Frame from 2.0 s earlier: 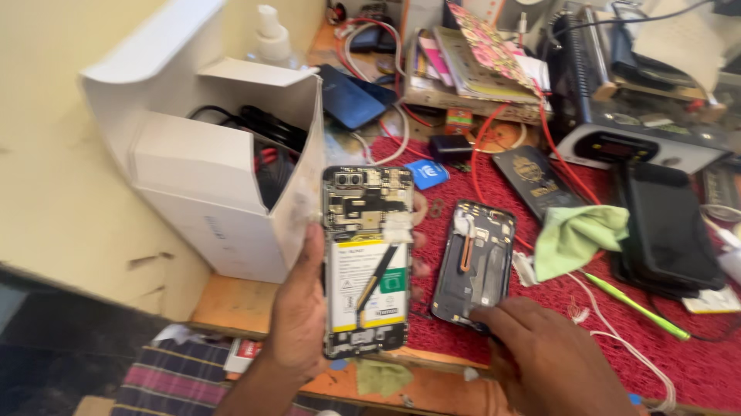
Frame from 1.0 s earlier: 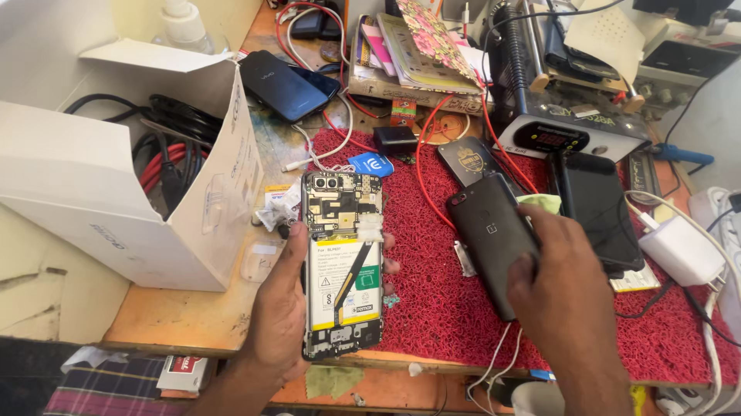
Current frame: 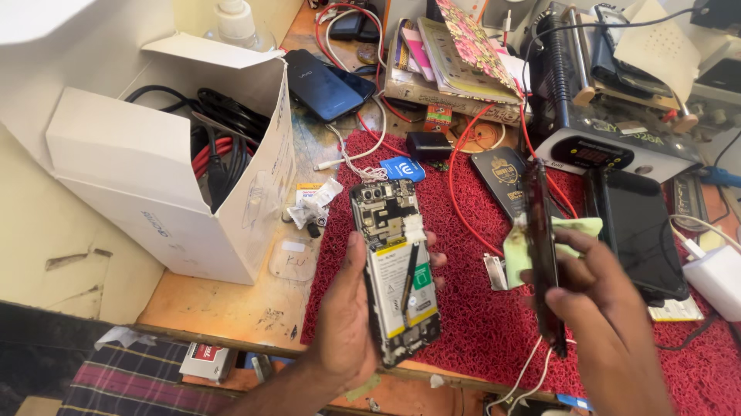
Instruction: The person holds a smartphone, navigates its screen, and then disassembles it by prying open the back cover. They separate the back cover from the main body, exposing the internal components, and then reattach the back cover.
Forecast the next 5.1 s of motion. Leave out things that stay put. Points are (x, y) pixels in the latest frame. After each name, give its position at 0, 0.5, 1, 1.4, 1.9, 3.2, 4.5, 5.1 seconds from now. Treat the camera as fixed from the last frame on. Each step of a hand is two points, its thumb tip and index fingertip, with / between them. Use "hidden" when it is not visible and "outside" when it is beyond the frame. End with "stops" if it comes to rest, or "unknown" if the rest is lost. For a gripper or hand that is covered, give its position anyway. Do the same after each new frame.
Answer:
opened smartphone body with exposed battery: (396, 272) (412, 285) (419, 294) (421, 292) (413, 293) (422, 279) (430, 280) (429, 276)
black phone back cover: (544, 257) (517, 276) (521, 284) (462, 277) (451, 273) (449, 251) (484, 245) (476, 252)
light green cloth: (556, 245) (540, 257) (525, 267) (514, 276) stops
left hand: (349, 237)/(416, 228) (407, 244)/(435, 249) (406, 256)/(423, 241) (392, 240)/(431, 226) (364, 227)/(437, 227) (380, 238)/(442, 231) (384, 241)/(438, 215) (389, 244)/(464, 232)
right hand: (552, 283)/(548, 230) (567, 317)/(527, 247) (566, 327)/(526, 262) (460, 337)/(486, 274) (442, 323)/(463, 264) (436, 300)/(436, 274) (499, 280)/(495, 271) (453, 287)/(469, 268)

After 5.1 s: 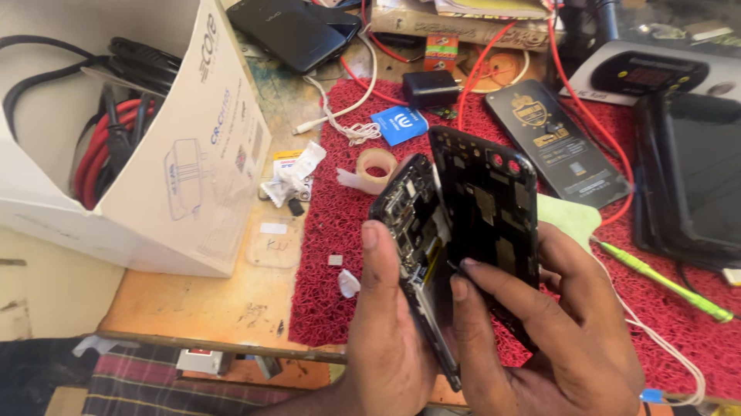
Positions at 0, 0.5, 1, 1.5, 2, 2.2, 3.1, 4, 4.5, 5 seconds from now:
opened smartphone body with exposed battery: (424, 268) (418, 257) (416, 253) (410, 274) (435, 341) outside hidden outside hidden hidden
black phone back cover: (489, 231) (470, 227) (463, 219) (459, 222) (655, 271) outside outside outside outside outside
left hand: (365, 229)/(472, 204) (366, 233)/(464, 213) (370, 235)/(445, 204) (338, 215)/(418, 189) (289, 262)/(399, 216) outside/(494, 374) unknown
right hand: (458, 279)/(479, 254) (439, 279)/(455, 256) (442, 291)/(449, 267) (465, 314)/(431, 255) (647, 340)/(680, 239) outside outside outside outside outside

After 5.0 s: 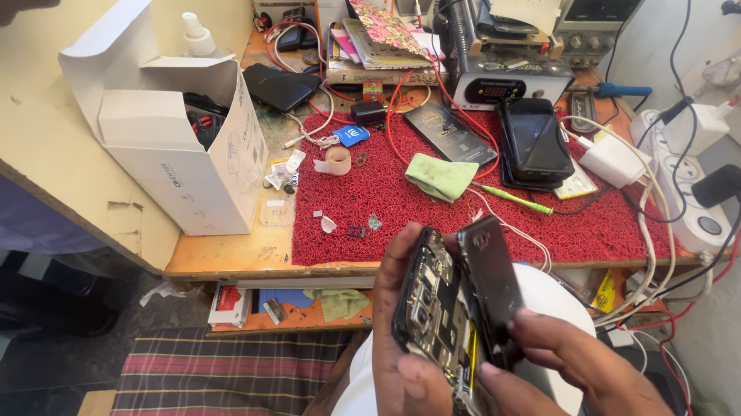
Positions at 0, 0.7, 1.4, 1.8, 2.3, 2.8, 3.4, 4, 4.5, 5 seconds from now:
opened smartphone body with exposed battery: (446, 335) (452, 338) (440, 339) (446, 338) (451, 336) (443, 334) (443, 339) (432, 339) (427, 343) (425, 337)
black phone back cover: (493, 295) (535, 318) (515, 307) (515, 297) (530, 299) (542, 302) (526, 308) (517, 307) stops
left hand: (403, 343)/(413, 230) (380, 333)/(421, 227) (348, 281)/(428, 227) (362, 283)/(419, 224) (373, 272)/(421, 221) (372, 287)/(417, 223) (379, 295)/(419, 227) (375, 306)/(412, 237) (388, 296)/(410, 237) (361, 308)/(404, 240)
right hand: (498, 378)/(521, 324) (540, 372)/(581, 273) (557, 340)/(546, 258) (548, 339)/(540, 262) (578, 336)/(561, 277) (562, 340)/(544, 281) (568, 339)/(573, 326) (578, 346)/(585, 332) (571, 351)/(577, 337) (580, 351)/(582, 343)

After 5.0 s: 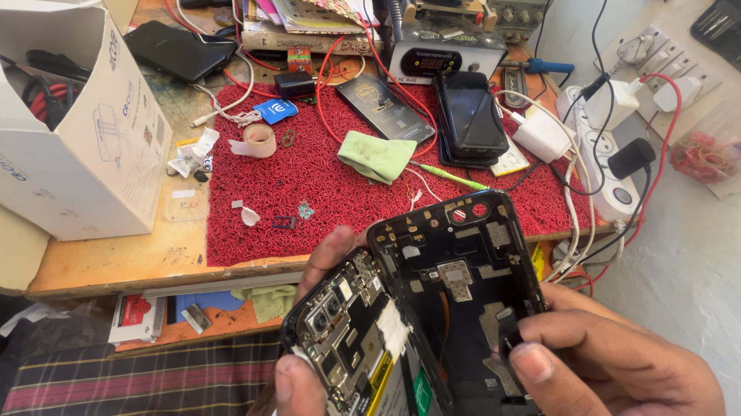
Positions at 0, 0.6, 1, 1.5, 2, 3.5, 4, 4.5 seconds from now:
opened smartphone body with exposed battery: (365, 361) (396, 381) (384, 383) (358, 368) (367, 386) hidden hidden hidden
black phone back cover: (463, 306) (521, 317) (517, 319) (469, 313) (520, 312) (438, 393) (413, 369) (408, 365)
left hand: (281, 340)/(339, 242) (306, 379)/(382, 252) (293, 372)/(368, 242) (259, 334)/(341, 244) (270, 335)/(354, 261) unknown
right hand: (528, 349)/(529, 339) (479, 344)/(479, 340) (482, 351)/(481, 347) (515, 354)/(514, 352) (551, 325)/(543, 323) outside/(482, 411) outside/(474, 406) outside/(481, 401)

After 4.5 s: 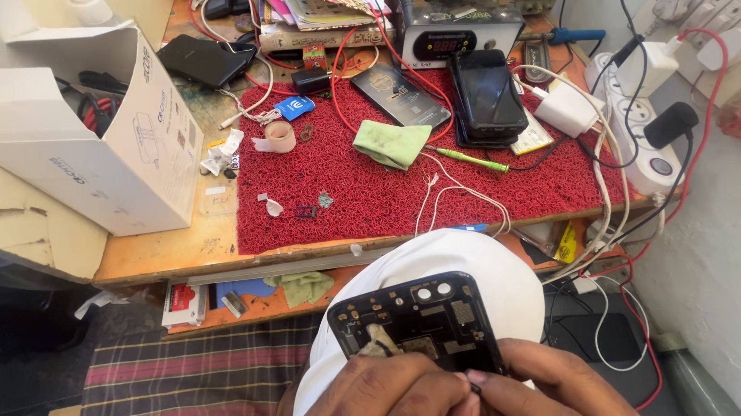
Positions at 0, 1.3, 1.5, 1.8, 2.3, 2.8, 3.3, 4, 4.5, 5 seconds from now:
black phone back cover: (417, 329) (408, 349) (413, 347) (413, 337) (439, 343) (438, 334) (435, 335) (440, 328) (396, 154) (340, 197)
left hand: (473, 398)/(449, 389) (455, 412)/(453, 385) (461, 413)/(461, 386) (465, 401)/(447, 394) (437, 384)/(431, 388) (425, 371)/(416, 377) (403, 360)/(403, 366) (348, 357)/(350, 358) (251, 279)/(264, 287) (275, 265)/(288, 277)
right hand: (493, 411)/(492, 365) outside/(486, 391) outside/(485, 391) outside/(493, 401) (485, 384)/(491, 368) (487, 371)/(492, 358) (485, 358)/(488, 341) (511, 324)/(506, 311) (409, 119)/(407, 115) (372, 239)/(347, 220)

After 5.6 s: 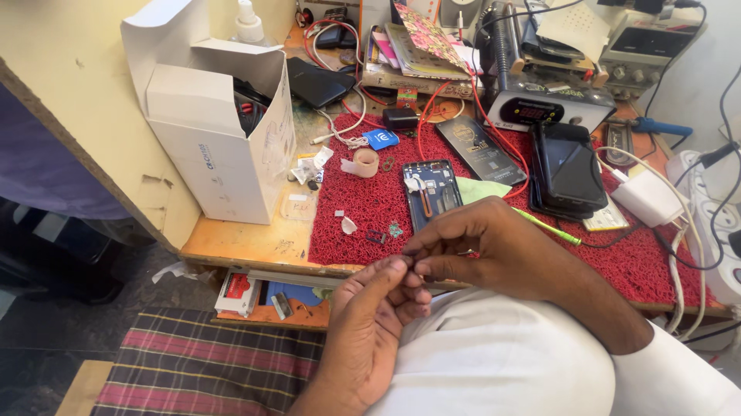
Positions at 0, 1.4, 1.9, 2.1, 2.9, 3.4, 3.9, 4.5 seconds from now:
opened smartphone body with exposed battery: hidden hidden outside outside (374, 141) (351, 155) (354, 164) (356, 169)
black phone back cover: (434, 199) (434, 199) (434, 199) (434, 199) (434, 199) (437, 213) (439, 206) (444, 184)
left hand: (392, 269)/(403, 267) outside outside outside (285, 134)/(347, 99) (302, 129)/(352, 120) (308, 138)/(354, 130) (315, 144)/(358, 138)
right hand: (425, 275)/(405, 254) outside/(523, 363) outside outside (412, 111)/(418, 85) (452, 227)/(482, 218) (447, 218)/(482, 190) (454, 199)/(456, 182)

